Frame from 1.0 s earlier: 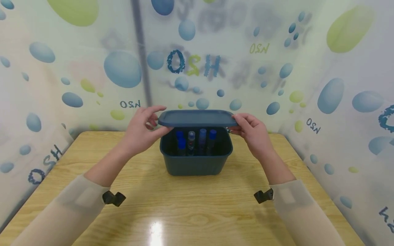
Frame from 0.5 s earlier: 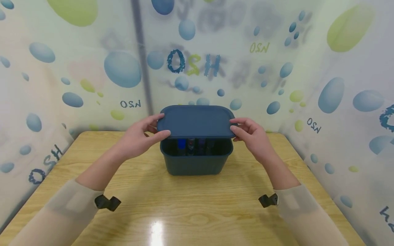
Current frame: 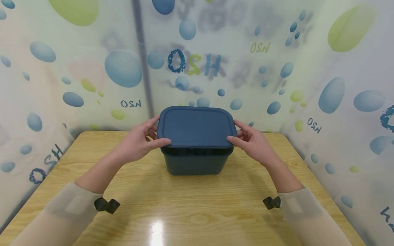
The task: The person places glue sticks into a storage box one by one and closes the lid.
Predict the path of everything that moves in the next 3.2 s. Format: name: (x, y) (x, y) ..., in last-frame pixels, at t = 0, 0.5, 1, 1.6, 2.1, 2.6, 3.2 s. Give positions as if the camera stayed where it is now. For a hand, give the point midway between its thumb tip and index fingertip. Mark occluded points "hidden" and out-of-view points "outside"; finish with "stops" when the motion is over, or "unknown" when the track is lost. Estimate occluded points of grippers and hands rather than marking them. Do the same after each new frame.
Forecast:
dark blue plastic box lid: (197, 127) (198, 132) (198, 132) (197, 136) stops
left hand: (161, 127) (163, 134) (163, 136) (164, 140) (164, 142) (165, 142) (166, 134)
right hand: (228, 129) (228, 136) (227, 139) (225, 143) (224, 145) (224, 145) (223, 136)

